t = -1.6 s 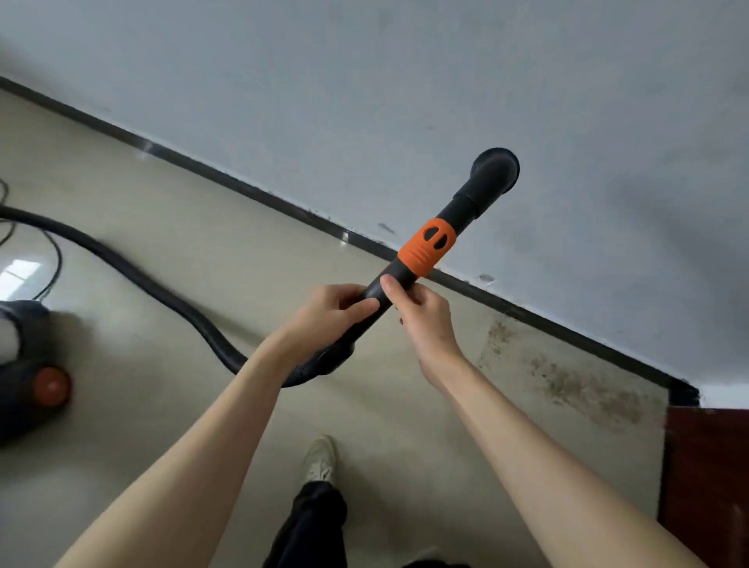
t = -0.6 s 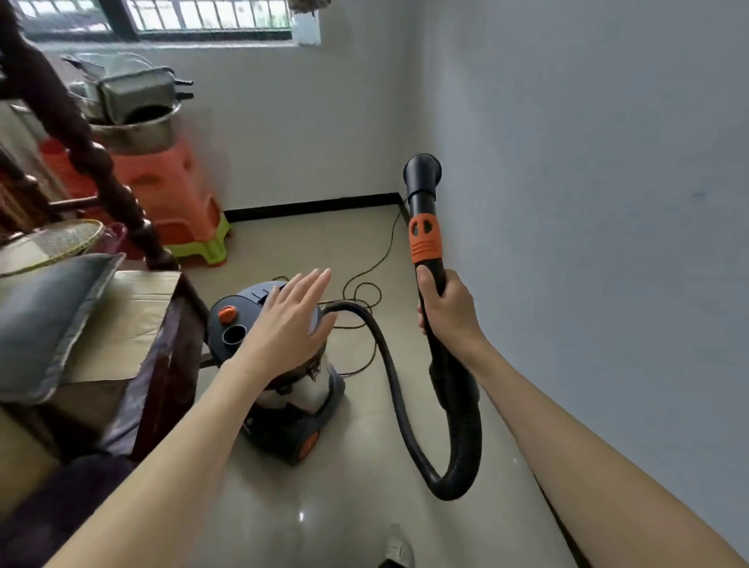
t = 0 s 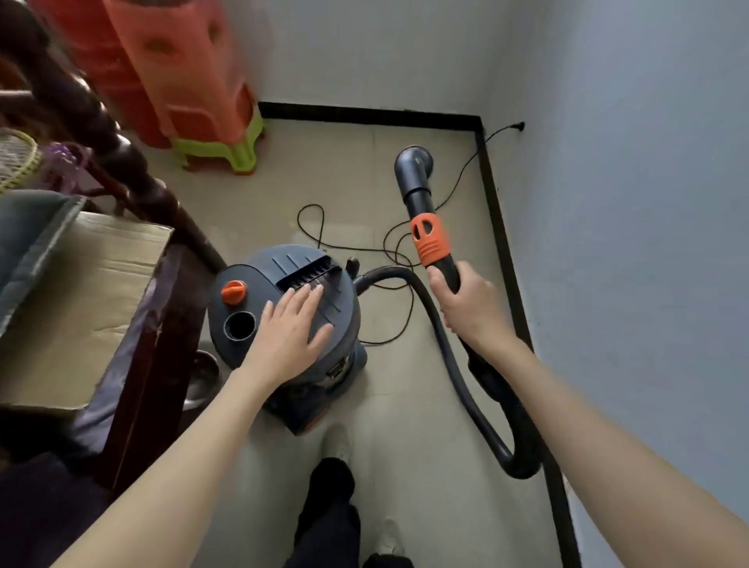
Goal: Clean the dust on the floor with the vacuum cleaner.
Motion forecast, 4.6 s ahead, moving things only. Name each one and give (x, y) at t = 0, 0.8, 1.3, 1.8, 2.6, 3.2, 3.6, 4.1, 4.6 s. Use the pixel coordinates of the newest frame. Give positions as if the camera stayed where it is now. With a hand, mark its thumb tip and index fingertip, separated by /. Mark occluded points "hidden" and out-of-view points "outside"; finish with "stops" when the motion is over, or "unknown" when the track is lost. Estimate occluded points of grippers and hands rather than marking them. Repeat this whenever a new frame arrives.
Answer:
black vacuum hose wand with orange collar: (441, 269) (399, 263) (407, 319) (404, 376) (421, 520) outside hidden hidden hidden
gray canister vacuum cleaner body: (287, 328) (286, 315) (281, 374) (277, 439) (269, 564) outside stops
left hand: (328, 320)/(317, 280) (315, 280)/(306, 264) (307, 327)/(290, 312) (305, 391)/(286, 372) (297, 517)/(274, 492) outside outside unknown
right hand: (429, 266)/(437, 282) (390, 262)/(398, 276) (398, 318)/(411, 332) (396, 376)/(407, 392) (410, 519)/(422, 540) outside unknown

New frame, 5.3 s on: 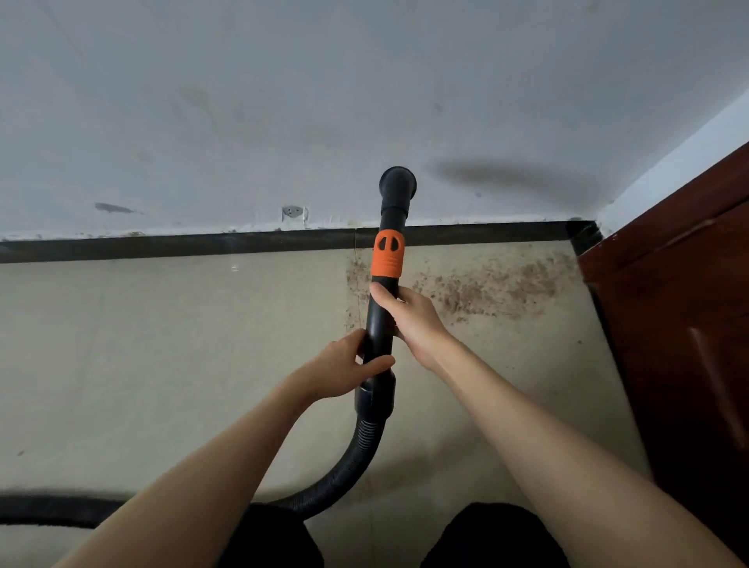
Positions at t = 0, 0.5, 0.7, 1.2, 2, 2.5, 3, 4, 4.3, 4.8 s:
black vacuum hose wand with orange collar: (384, 286) (355, 321) (357, 329) (346, 336) (350, 323) (374, 322) (388, 323) (382, 336) (398, 334) (332, 343)
left hand: (391, 357)/(378, 352) (356, 364)/(358, 368) (320, 339)/(326, 340) (345, 304)/(345, 321) (342, 293)/(348, 307) (365, 291)/(373, 304) (383, 291)/(390, 307) (376, 304)/(384, 315) (394, 300)/(401, 314) (323, 311)/(332, 321)
right hand: (367, 286)/(369, 295) (349, 323)/(346, 328) (348, 327)/(347, 330) (337, 340)/(337, 350) (351, 347)/(361, 352) (374, 346)/(385, 351) (386, 342)/(394, 352) (382, 357)/(391, 373) (394, 353)/(403, 370) (336, 365)/(352, 377)

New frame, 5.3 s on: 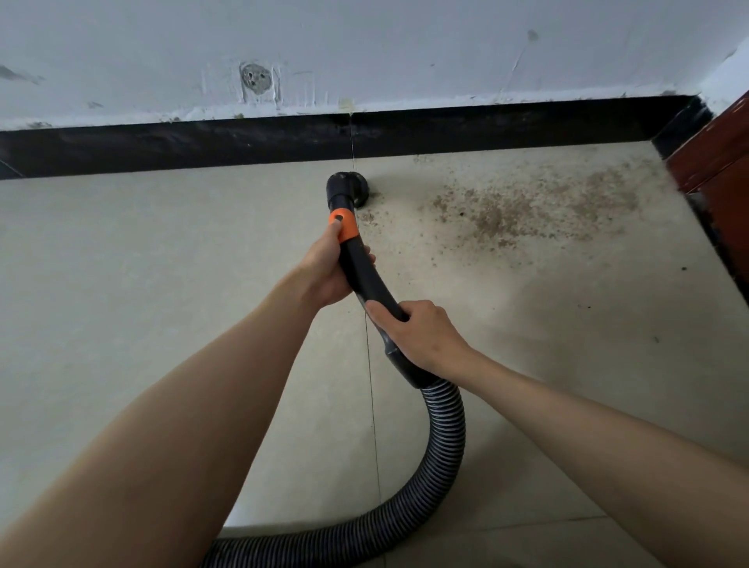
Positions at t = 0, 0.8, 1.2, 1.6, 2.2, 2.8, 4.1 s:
black vacuum hose wand with orange collar: (358, 269) (384, 261) (346, 303) (383, 296) (394, 277) (352, 322) (350, 351)
left hand: (343, 221)/(363, 242) (373, 210)/(382, 236) (329, 251)/(343, 271) (371, 241)/(385, 266) (385, 220)/(392, 247) (337, 267)/(349, 291) (336, 290)/(350, 318)
right hand: (366, 299)/(390, 338) (386, 287)/(412, 327) (356, 333)/(383, 371) (390, 327)/(419, 368) (397, 301)/(423, 341) (353, 344)/(380, 385) (357, 380)/(382, 418)

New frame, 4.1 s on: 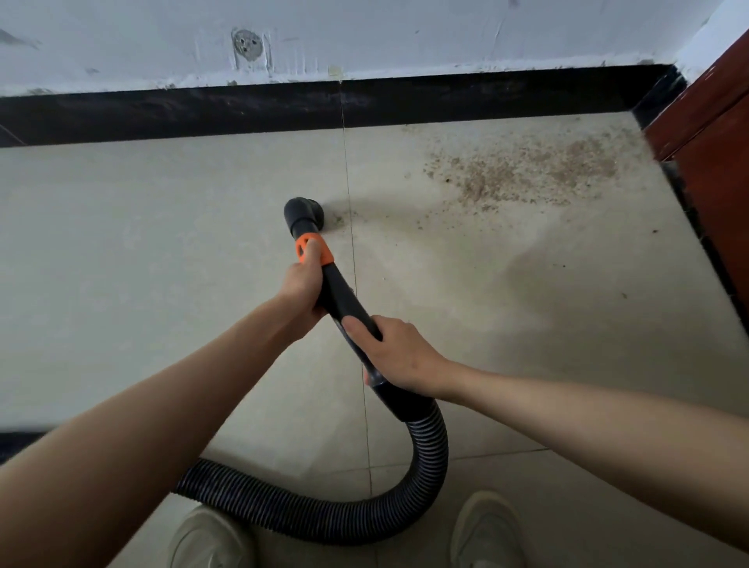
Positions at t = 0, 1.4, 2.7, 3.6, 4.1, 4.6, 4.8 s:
black vacuum hose wand with orange collar: (336, 295) (326, 332) (408, 433) (456, 310) (409, 216) (419, 171) (438, 185)
left hand: (323, 242)/(337, 269) (323, 273)/(339, 313) (404, 372)/(401, 397) (448, 277)/(443, 293) (401, 181)/(400, 204) (414, 135)/(413, 166) (430, 145)/(423, 174)
right hand: (341, 317)/(364, 352) (319, 362)/(333, 406) (401, 477)/(393, 529) (456, 328)/(445, 371) (409, 248)/(421, 274) (431, 199)/(447, 219) (446, 213)/(456, 231)

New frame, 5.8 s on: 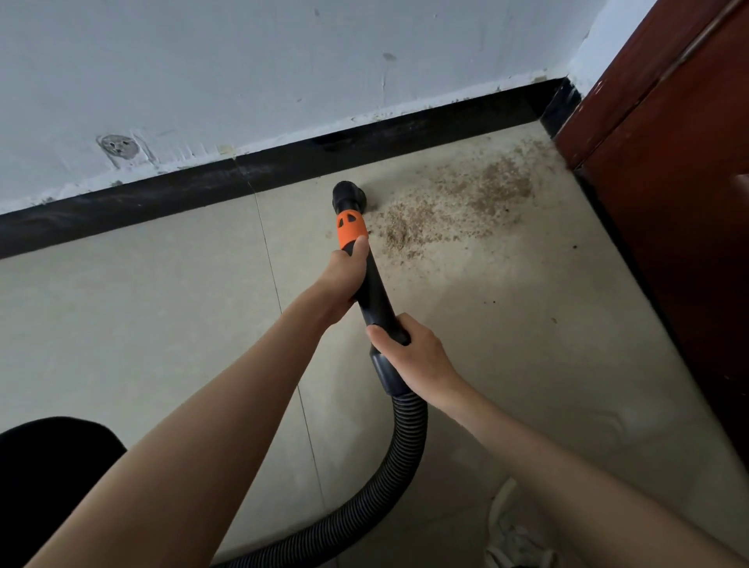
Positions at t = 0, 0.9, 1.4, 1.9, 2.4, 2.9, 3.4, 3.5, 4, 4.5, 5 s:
black vacuum hose wand with orange collar: (370, 282) (401, 385) (433, 431) (398, 377) (357, 276) (338, 259) (379, 250) (380, 258) (401, 314) (416, 336) (419, 340)
left hand: (363, 237)/(360, 260) (398, 344)/(395, 363) (436, 391)/(427, 393) (395, 337)/(396, 353) (353, 241)/(356, 259) (331, 228)/(335, 245) (379, 215)/(383, 235) (379, 225)/(383, 247) (401, 281)/(408, 300) (413, 302)/(415, 316) (416, 307)/(417, 319)
right hand: (370, 327)/(383, 342) (395, 434)/(412, 459) (429, 446)/(426, 473) (395, 390)/(396, 416) (354, 280)/(355, 307) (334, 260)/(341, 289) (375, 248)/(380, 279) (374, 259)/(377, 291) (398, 323)/(402, 352) (412, 348)/(418, 378) (415, 356)/(421, 386)

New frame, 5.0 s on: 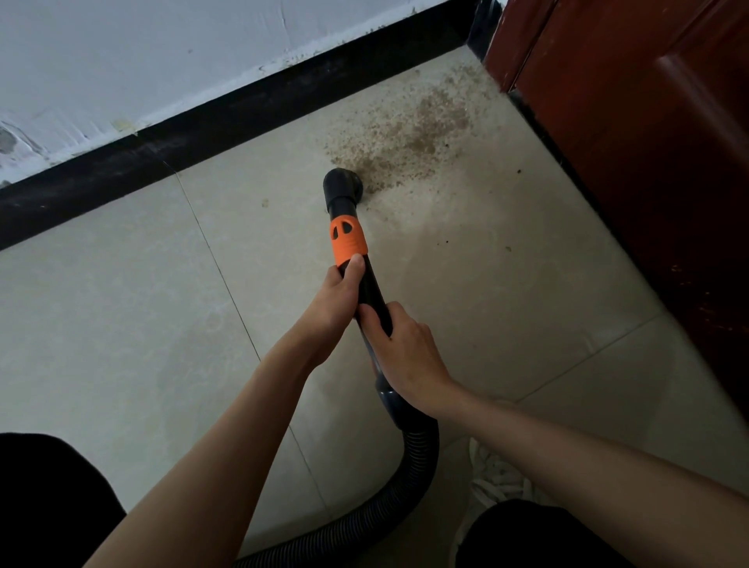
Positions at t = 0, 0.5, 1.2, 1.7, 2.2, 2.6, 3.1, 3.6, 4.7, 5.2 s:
black vacuum hose wand with orange collar: (366, 288) (390, 299) (342, 303) (358, 329) (386, 386) (453, 359) (396, 327) (465, 295) (364, 252) (328, 197)
left hand: (358, 255)/(364, 270) (388, 263)/(389, 277) (332, 268)/(341, 280) (350, 293)/(351, 306) (379, 345)/(393, 357) (461, 320)/(464, 334) (397, 285)/(401, 299) (488, 263)/(467, 272) (377, 223)/(362, 230) (340, 171)/(338, 191)
right hand: (363, 304)/(375, 333) (385, 312)/(391, 342) (336, 317)/(351, 340) (360, 336)/(367, 370) (385, 397)/(387, 431) (455, 368)/(440, 400) (387, 329)/(385, 365) (470, 301)/(440, 330) (370, 259)/(345, 286) (329, 202)/(312, 230)

